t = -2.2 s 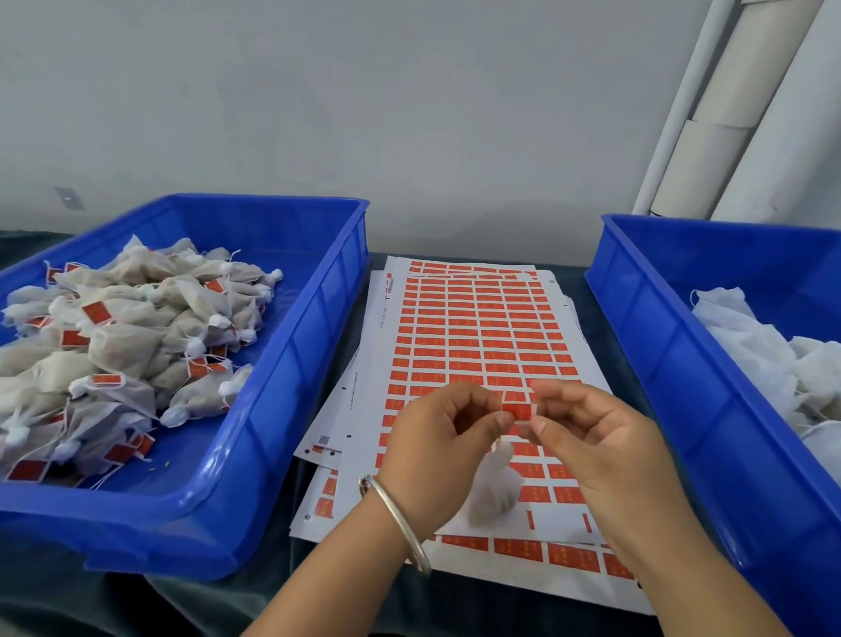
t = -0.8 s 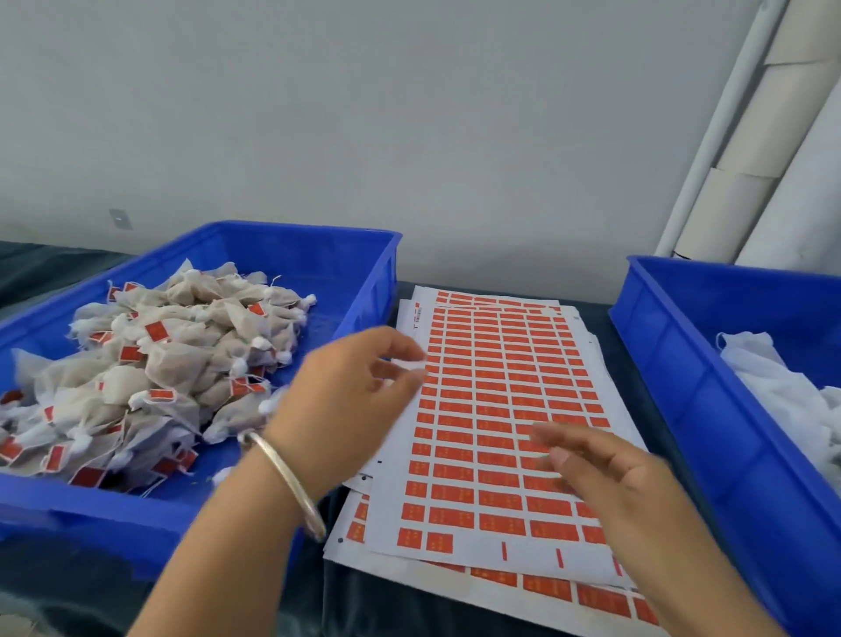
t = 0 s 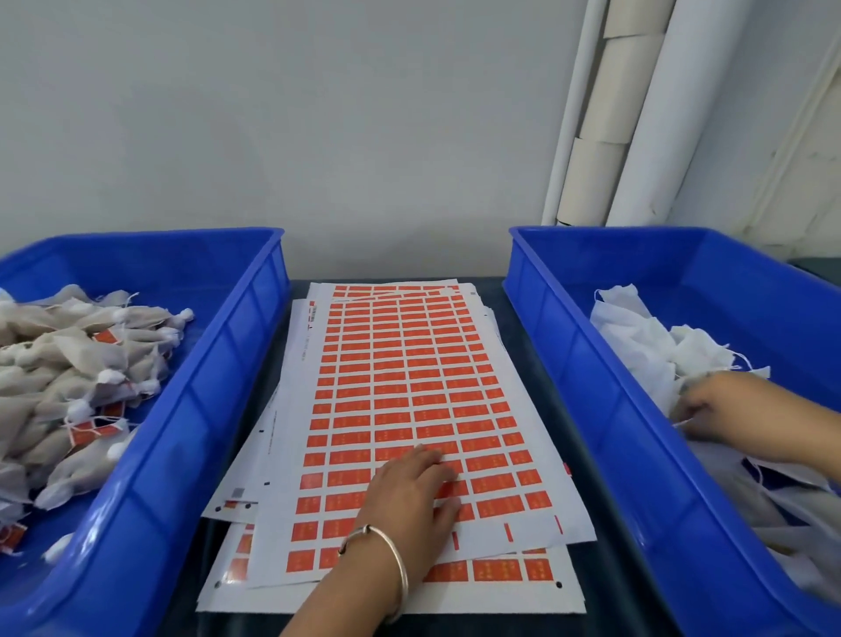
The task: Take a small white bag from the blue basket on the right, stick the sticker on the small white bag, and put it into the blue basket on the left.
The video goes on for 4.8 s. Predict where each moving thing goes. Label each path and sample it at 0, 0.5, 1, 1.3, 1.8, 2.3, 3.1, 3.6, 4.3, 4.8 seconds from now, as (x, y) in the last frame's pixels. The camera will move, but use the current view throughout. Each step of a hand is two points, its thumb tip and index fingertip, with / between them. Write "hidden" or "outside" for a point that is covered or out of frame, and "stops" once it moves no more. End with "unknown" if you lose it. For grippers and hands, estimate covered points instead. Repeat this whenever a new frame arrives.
small white drawstring bag: hidden (708, 316) (461, 460) (424, 479) (425, 494) (422, 507) (472, 476) (447, 524) (440, 492) (449, 478)
left hand: (463, 489)/(457, 455) (464, 484)/(459, 453) (468, 460)/(447, 418) (423, 450)/(418, 456) (402, 439)/(423, 433) (357, 405)/(363, 390) (357, 452)/(351, 461) (438, 478)/(454, 479) (413, 455)/(429, 464) (425, 467)/(420, 449)
right hand: (670, 434)/(675, 447) (717, 274)/(702, 265) (440, 413)/(411, 391) (419, 442)/(419, 416) (399, 453)/(404, 443) (409, 457)/(410, 468) (458, 450)/(433, 436) (413, 492)/(401, 508) (401, 484)/(423, 465) (416, 468)/(422, 456)

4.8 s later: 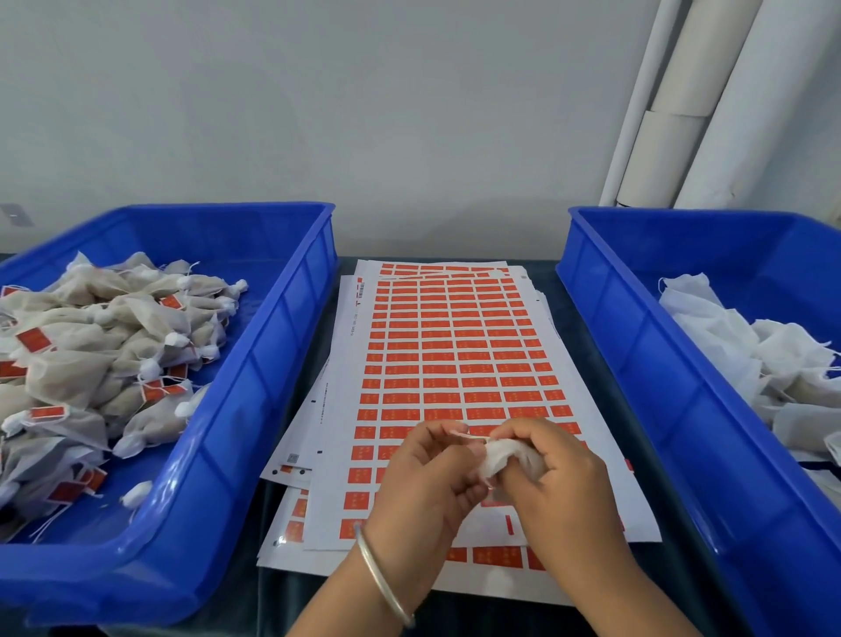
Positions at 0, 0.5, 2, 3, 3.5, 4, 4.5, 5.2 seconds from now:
small white drawstring bag: (510, 461) (497, 491) (460, 501) (454, 553) (452, 561) (456, 559) (454, 556) (467, 585)
sheet of red stickers: (457, 378) (457, 378) (457, 378) (451, 391) (447, 397) (449, 394) (448, 390) (457, 364)
left hand: (484, 448)/(480, 429) (477, 445)/(473, 432) (462, 402)/(459, 407) (411, 521)/(398, 462) (410, 566)/(400, 551) (385, 545)/(393, 520) (390, 536)/(400, 514) (431, 475)/(431, 461)
right hand: (475, 448)/(482, 437) (471, 453)/(457, 451) (479, 435)/(448, 453) (435, 473)/(423, 485) (442, 481)/(431, 492) (444, 474)/(430, 487) (453, 481)/(444, 494) (421, 473)/(414, 468)

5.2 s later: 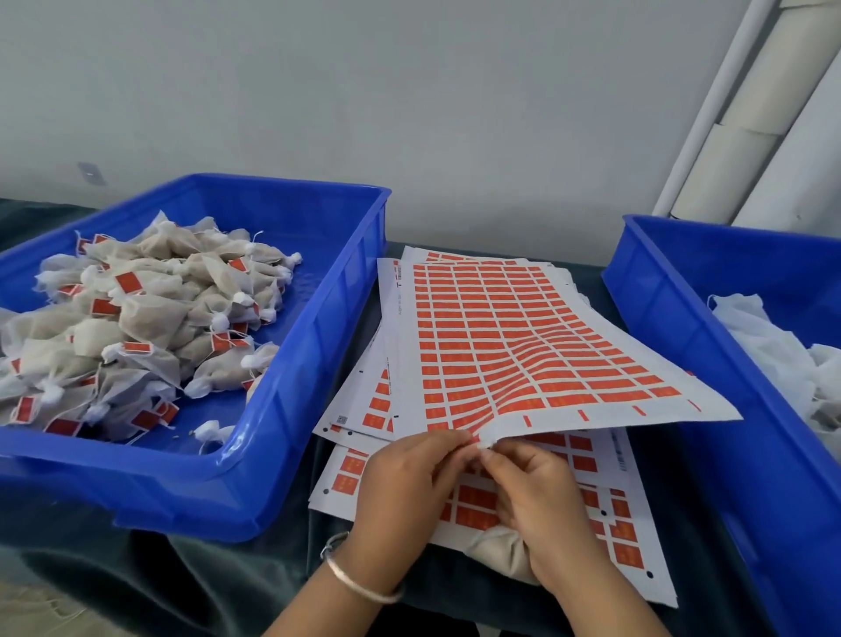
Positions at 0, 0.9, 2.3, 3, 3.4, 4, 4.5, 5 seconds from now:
red sticker: (470, 439) (475, 450) (471, 456) (473, 458) (478, 453) (478, 454) (475, 456) (470, 461)
left hand: (480, 446)/(476, 436) (488, 461)/(482, 449) (482, 467)/(479, 456) (487, 469)/(481, 454) (486, 465)/(477, 440) (479, 459)/(480, 442) (482, 464)/(475, 451) (475, 464)/(469, 459)
right hand: (467, 445)/(459, 440) (473, 460)/(466, 452) (490, 466)/(469, 448) (492, 466)/(478, 439) (504, 467)/(486, 462) (503, 465)/(483, 474) (490, 463)/(481, 436) (482, 471)/(468, 448)

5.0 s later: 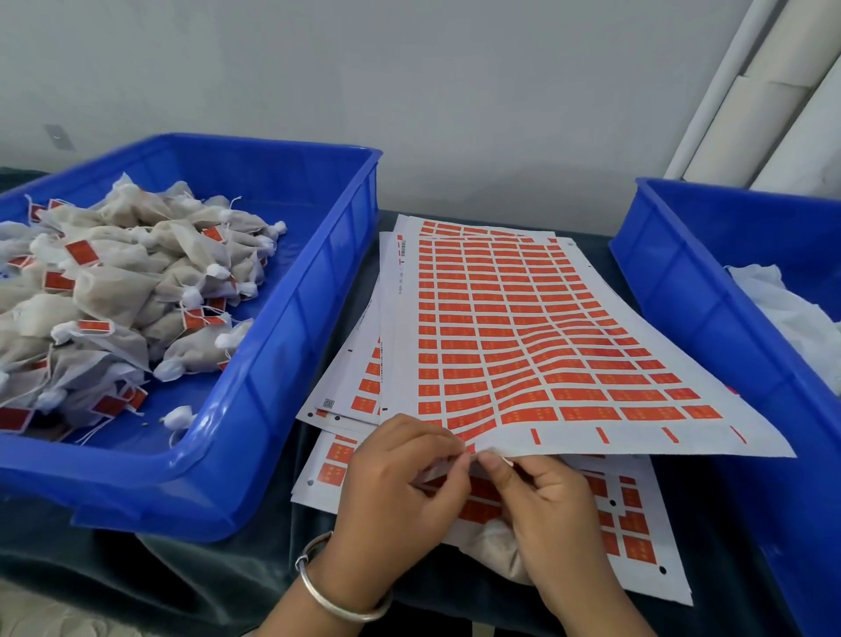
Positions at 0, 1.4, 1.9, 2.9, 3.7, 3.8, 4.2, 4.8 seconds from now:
small white drawstring bag: (497, 550) (494, 484) (516, 478) (530, 488) (533, 497) (529, 489) (517, 471) (386, 310)
red sticker: (469, 449) (498, 392) (528, 391) (564, 410) (561, 405) (558, 402) (544, 400) (363, 178)
left hand: (474, 454)/(468, 447) (479, 378)/(505, 388) (508, 377)/(534, 396) (534, 396)/(562, 410) (560, 414)/(564, 390) (559, 397)/(557, 384) (556, 399)/(551, 399) (361, 200)/(361, 207)
right hand: (482, 463)/(467, 437) (500, 404)/(517, 406) (545, 391)/(537, 385) (553, 371)/(557, 372) (539, 399)/(559, 345) (538, 403)/(566, 328) (528, 394)/(569, 315) (536, 371)/(557, 293)

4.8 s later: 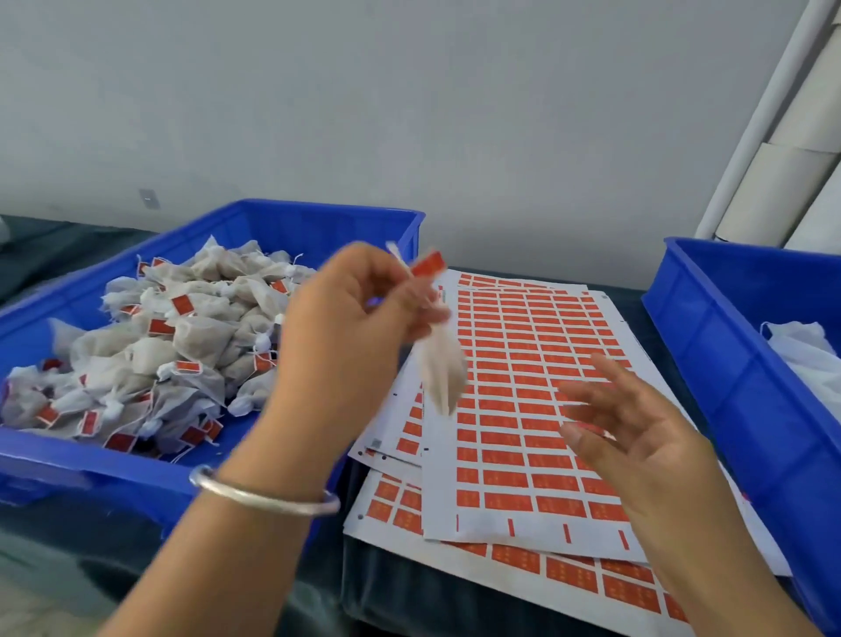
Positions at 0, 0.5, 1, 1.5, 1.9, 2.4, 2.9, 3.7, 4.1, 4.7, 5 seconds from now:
small white drawstring bag: (443, 368) (319, 351) hidden hidden hidden hidden hidden hidden hidden hidden hidden
small white drawstring bag: hidden hidden hidden outside outside outside (583, 476) (600, 496) (618, 550) (641, 498) (618, 493)
red sticker: (428, 265) (320, 299) hidden hidden hidden hidden hidden hidden hidden hidden hidden
left hand: (426, 280)/(427, 287) (303, 297)/(302, 310) (530, 384)/(539, 382) (606, 537)/(592, 504) (606, 541)/(593, 517) (670, 492)/(643, 425) (559, 436)/(571, 420) (544, 433)/(537, 437) (526, 404)/(510, 407) (536, 476)/(526, 485) (600, 515)/(608, 513)
right hand: (569, 423)/(587, 356) (528, 438)/(532, 408) (805, 400)/(768, 352) outside outside outside (595, 434)/(602, 443) (573, 458)/(594, 471) (569, 476)/(565, 510) (626, 468)/(596, 446) (577, 481)/(578, 474)

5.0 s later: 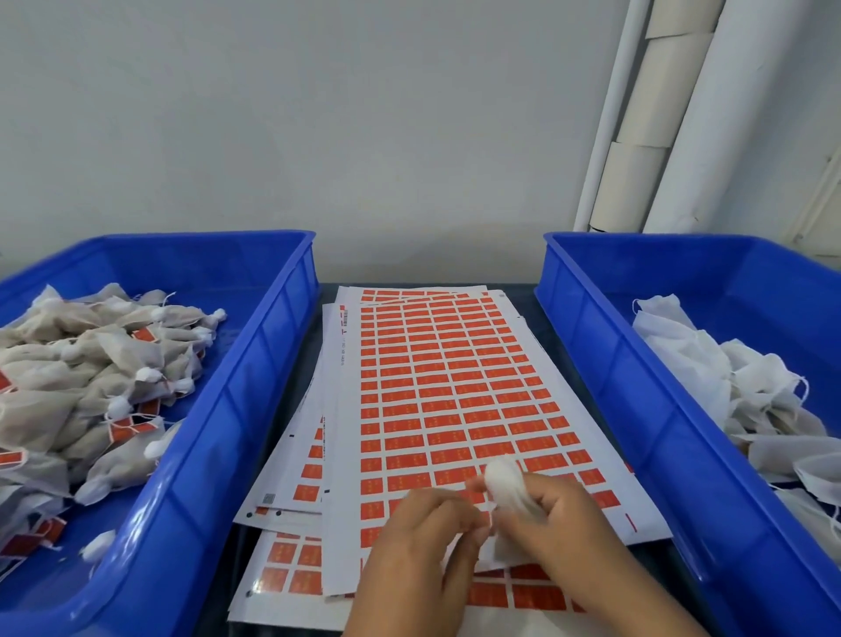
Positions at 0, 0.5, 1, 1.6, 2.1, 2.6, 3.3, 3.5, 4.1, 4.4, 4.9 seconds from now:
small white drawstring bag: (513, 499) (463, 495) (474, 495) (486, 485) (485, 526) (497, 517) (500, 520) (503, 523) (546, 582) (672, 619) (660, 630)
left hand: (499, 526)/(502, 525) (448, 454)/(459, 471) (441, 454)/(450, 463) (476, 489)/(459, 450) (456, 469)/(463, 473) (477, 495)/(486, 461) (448, 471)/(447, 462) (424, 439)/(420, 422) (491, 443)/(492, 451) (624, 537)/(574, 469) (583, 522)/(543, 460)
right hand: (476, 494)/(474, 488) (440, 497)/(431, 496) (443, 493)/(448, 479) (464, 470)/(469, 468) (446, 482)/(438, 475) (471, 474)/(458, 452) (458, 485)/(462, 479) (457, 492)/(466, 458) (527, 486)/(521, 503) (645, 496)/(630, 504) (605, 504)/(616, 494)

